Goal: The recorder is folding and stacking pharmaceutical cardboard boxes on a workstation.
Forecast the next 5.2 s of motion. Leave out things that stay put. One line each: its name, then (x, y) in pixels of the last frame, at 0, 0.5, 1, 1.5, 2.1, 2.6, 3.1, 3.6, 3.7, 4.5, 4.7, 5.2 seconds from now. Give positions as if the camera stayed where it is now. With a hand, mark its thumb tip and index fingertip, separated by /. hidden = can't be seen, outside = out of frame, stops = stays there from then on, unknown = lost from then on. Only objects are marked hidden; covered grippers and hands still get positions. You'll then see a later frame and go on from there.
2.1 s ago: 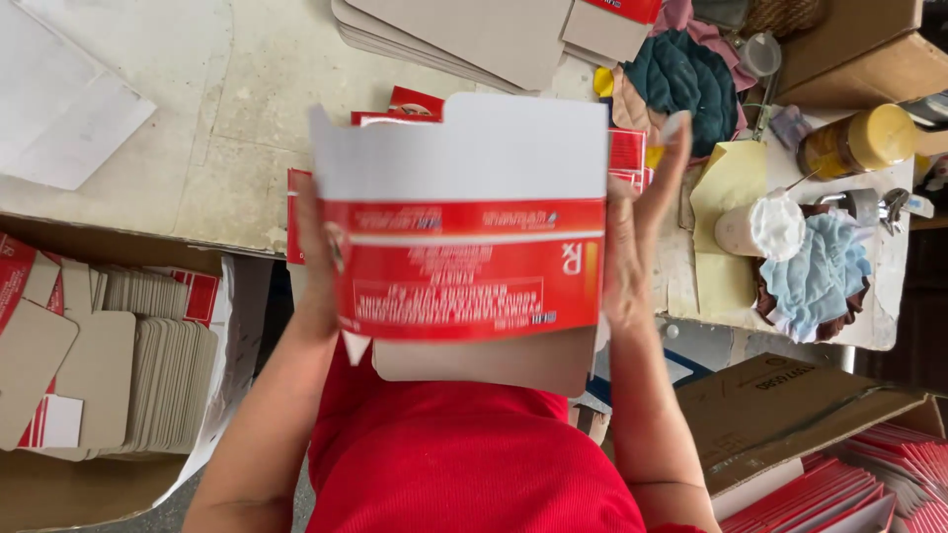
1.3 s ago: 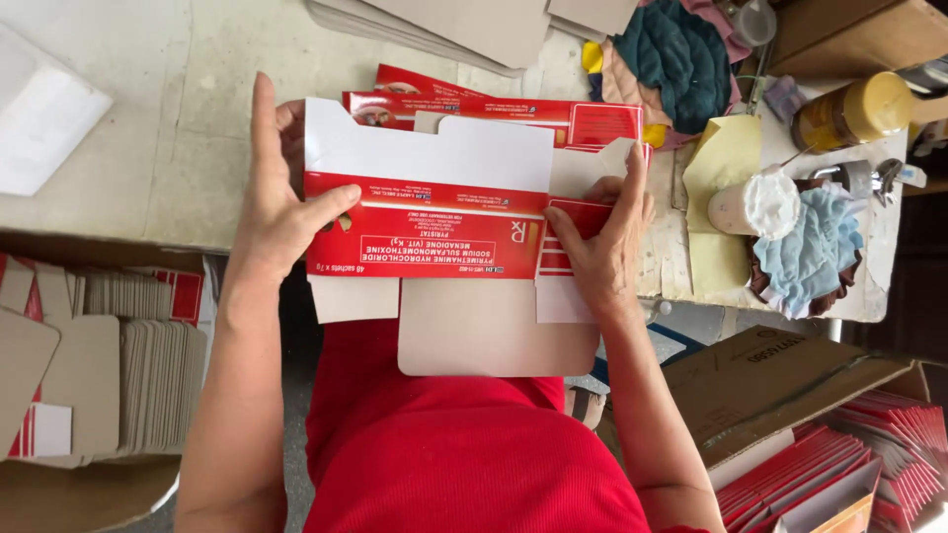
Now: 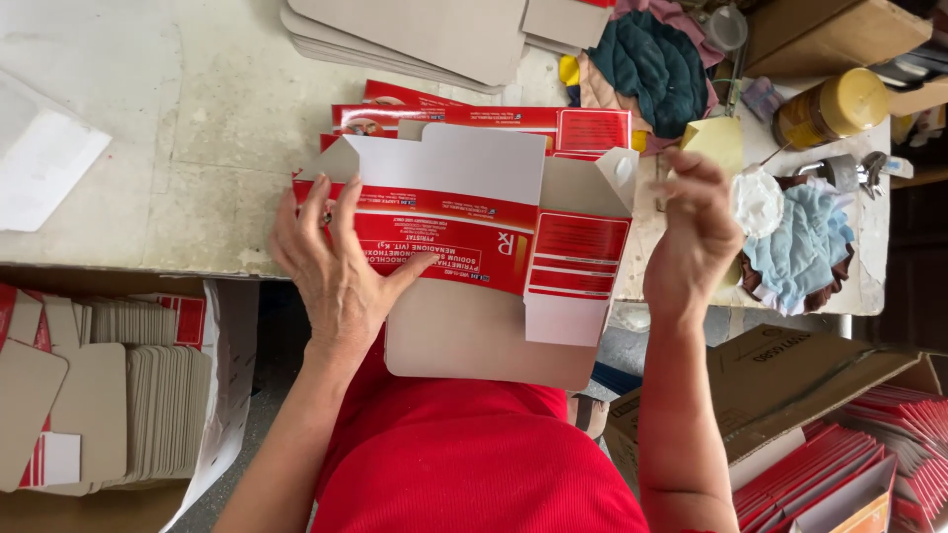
red and white medicine carton: (471, 247) (445, 253) (436, 283) (461, 287) (499, 295) (505, 293) (451, 262) (439, 259) (440, 267) (431, 265) (477, 360) (477, 360)
red and white medicine carton: (430, 30) (430, 30) (430, 30) (430, 30) (430, 30) (430, 30) (430, 30) (430, 30) (430, 30) (408, 29) (439, 204) (595, 243)
left hand: (434, 260)/(354, 185) (437, 255)/(356, 223) (432, 223)/(481, 159) (483, 257)/(458, 229) (527, 271)/(496, 262) (517, 266)/(494, 256) (408, 195)/(401, 158) (465, 218)/(443, 145) (465, 216)/(442, 143) (453, 220)/(430, 152) (436, 211)/(416, 142) (360, 177)/(353, 120)
right hand: (653, 194)/(637, 183) (419, 201)/(344, 164) (577, 239)/(687, 197) (521, 308)/(554, 167) (518, 239)/(484, 106) (627, 192)/(638, 84) (543, 195)/(556, 131) (502, 81)/outside (457, 57)/outside (484, 108)/(462, 15) (585, 264)/(599, 166) (820, 214)/(851, 120)

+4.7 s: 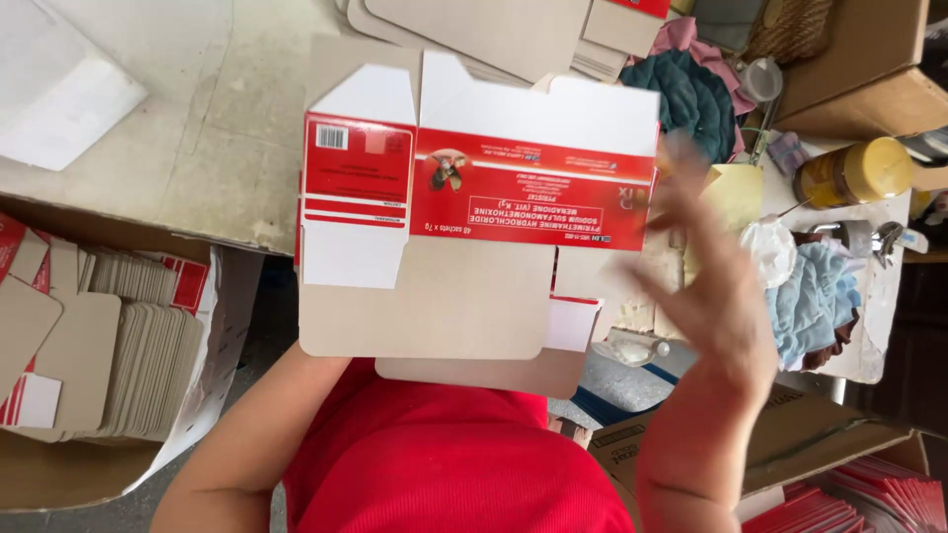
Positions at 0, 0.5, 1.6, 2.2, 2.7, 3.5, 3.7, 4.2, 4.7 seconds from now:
red and white medicine carton: (474, 204) (621, 264) (471, 246) (510, 249) (497, 253) (498, 255) (484, 261) (483, 261) (454, 266)
left hand: (471, 211)/(461, 141) (402, 168)/(403, 111) (379, 190)/(302, 100) (472, 266)/(399, 173) (466, 265)/(397, 176) (455, 267)/(385, 180) (455, 265)/(382, 210) (460, 261)/(384, 224) (454, 270)/(382, 213)
right hand: (613, 282)/(647, 188) (852, 263)/(889, 177) (554, 241)/(658, 194) (599, 231)/(724, 169) (800, 308)/(812, 245) (677, 221)/(670, 207) (673, 234)/(671, 234) (424, 182)/(386, 154) (580, 227)/(612, 186)

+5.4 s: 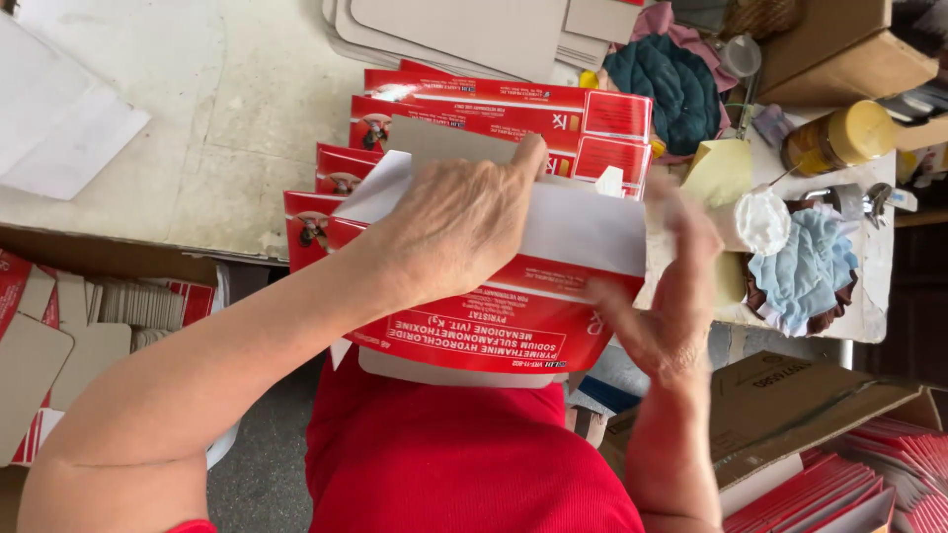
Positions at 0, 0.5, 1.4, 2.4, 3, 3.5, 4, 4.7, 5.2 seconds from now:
red and white medicine carton: (481, 281) (505, 273) (452, 250) (460, 246) (491, 352) (491, 352) hidden hidden hidden
red and white medicine carton: (467, 30) (467, 30) (467, 30) outside (489, 195) (572, 260) (490, 250) (464, 251) (480, 235)
left hand: (507, 189)/(514, 154) (534, 291)/(504, 293) (426, 180)/(441, 131) (489, 217)/(482, 148) (473, 207)/(464, 140) (436, 179)/(420, 103) (349, 165)/(391, 150) (407, 216)/(385, 142) (449, 252)/(380, 162)
right hand: (592, 247)/(723, 178) (522, 226)/(528, 68) (560, 187)/(564, 125) (480, 2)/outside (641, 183)/(742, 111) (785, 227)/(905, 170) (643, 197)/(711, 156) (572, 215)/(665, 183) (604, 216)/(685, 155)

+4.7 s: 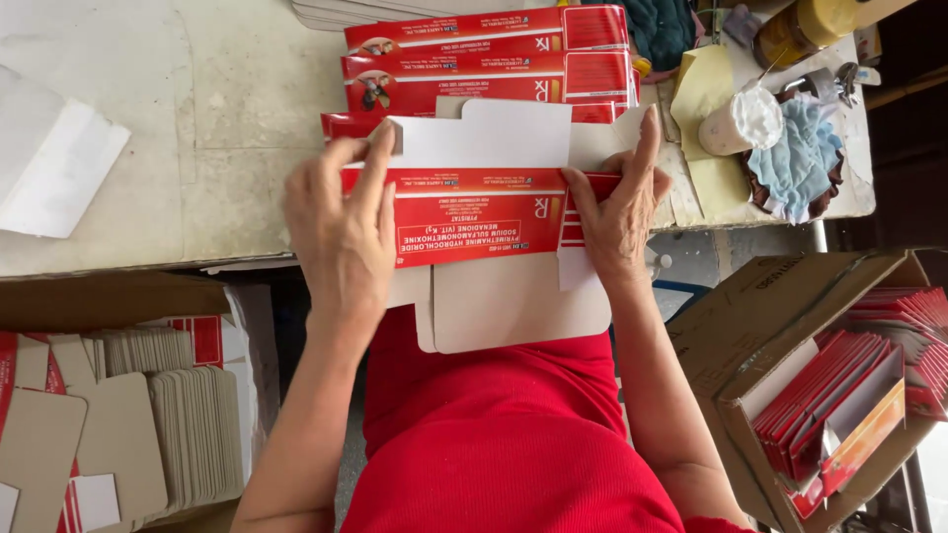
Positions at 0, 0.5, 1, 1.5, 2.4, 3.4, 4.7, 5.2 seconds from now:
red and white medicine carton: (474, 222) (487, 204) (487, 208) (476, 212) (472, 210) (490, 202) (464, 196) (456, 194)
left hand: (411, 200)/(377, 128) (455, 230)/(374, 150) (454, 229)/(379, 143) (453, 227)/(380, 181) (454, 165)/(497, 78) (527, 212)/(497, 222) (487, 168)/(469, 91) (489, 173)/(466, 101)
right hand: (568, 171)/(656, 118) (601, 164)/(670, 88) (653, 138)/(642, 124) (555, 149)/(517, 105) (596, 171)/(718, 119) (495, 143)/(431, 31) unknown

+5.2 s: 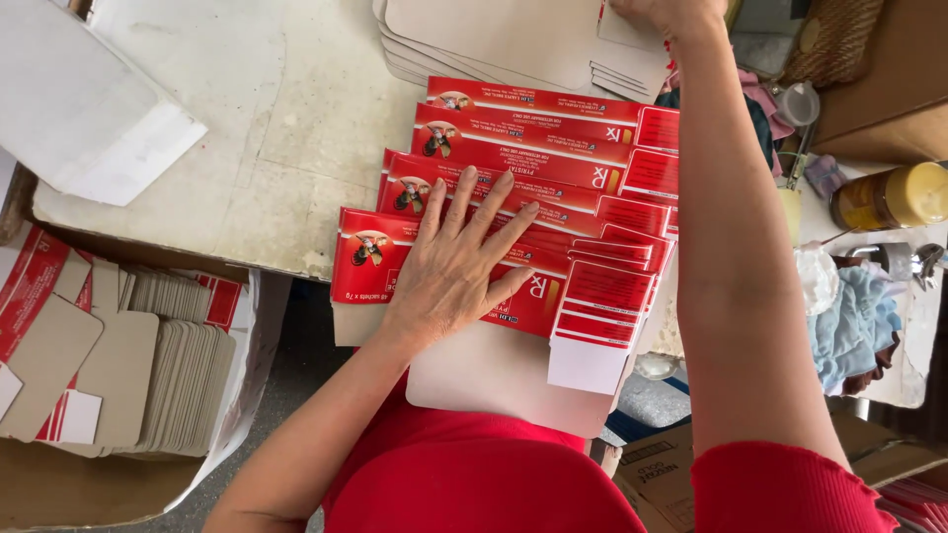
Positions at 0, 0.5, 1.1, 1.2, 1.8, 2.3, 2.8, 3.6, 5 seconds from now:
red and white medicine carton: (496, 296) (489, 305) (369, 287) (369, 287) (369, 287) hidden hidden hidden hidden
red and white medicine carton: (536, 87) (536, 76) (613, 340) (620, 348) (522, 327) (507, 295) (519, 307) (523, 300) (523, 318)
left hand: (534, 276)/(531, 205) (525, 270)/(522, 193) (504, 257)/(497, 200) (502, 258)/(496, 215) (393, 251)/(438, 232) (427, 241)/(352, 154) (468, 290)/(440, 222) (490, 311)/(433, 225) (491, 306)/(430, 271)

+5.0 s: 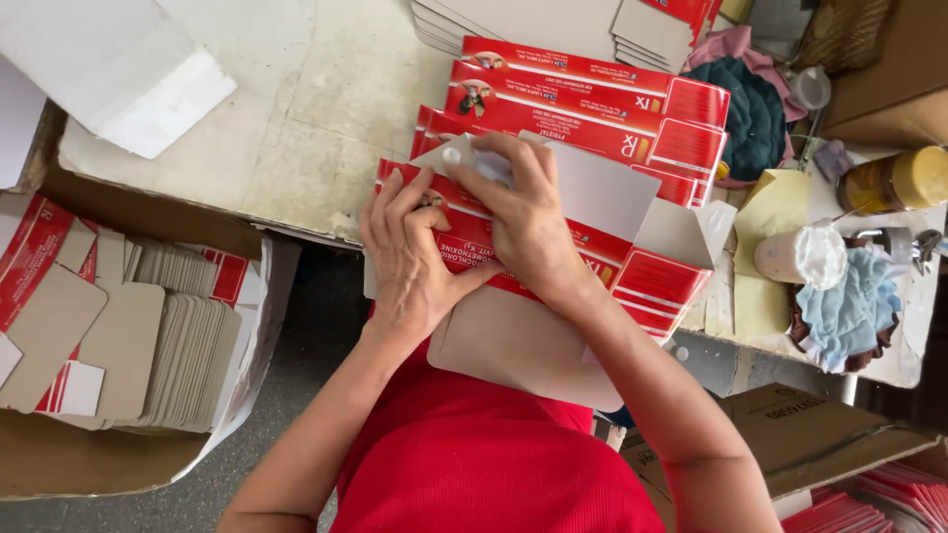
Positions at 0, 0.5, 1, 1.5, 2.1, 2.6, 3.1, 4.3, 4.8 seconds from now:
red and white medicine carton: (533, 266) (521, 284) (536, 285) (550, 298) (545, 282) (559, 294) (507, 303) (504, 244) (505, 241)
red and white medicine carton: (548, 24) (548, 24) (548, 24) (548, 24) (548, 24) (548, 24) (548, 24) outside outside
left hand: (500, 260)/(442, 217) (518, 267)/(558, 218) (558, 186)/(577, 149) (594, 228)/(605, 187) (571, 243)/(576, 223) (569, 326)/(548, 330) (505, 265)/(484, 266) (534, 231)/(541, 160) (533, 225)/(539, 152)
right hand: (497, 197)/(449, 165) (632, 275)/(753, 252) (594, 366)/(723, 226) (601, 380)/(703, 224) (618, 355)/(670, 217) (565, 237)/(579, 96) (652, 250)/(688, 151) outside outside

